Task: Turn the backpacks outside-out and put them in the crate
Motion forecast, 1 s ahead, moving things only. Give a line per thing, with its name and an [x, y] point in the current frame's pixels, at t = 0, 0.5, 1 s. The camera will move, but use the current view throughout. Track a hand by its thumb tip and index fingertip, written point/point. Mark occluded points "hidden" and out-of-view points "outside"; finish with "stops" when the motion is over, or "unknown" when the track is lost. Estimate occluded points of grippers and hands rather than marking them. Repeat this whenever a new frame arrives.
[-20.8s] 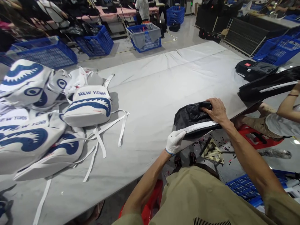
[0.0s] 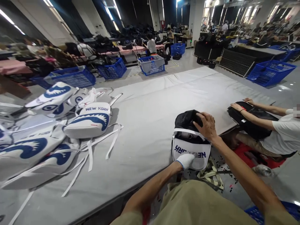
white backpack with black lining: [191, 140] [195, 141] [225, 175]
right hand: [195, 122]/[197, 114] [205, 141]/[204, 135] [257, 193]/[256, 187]

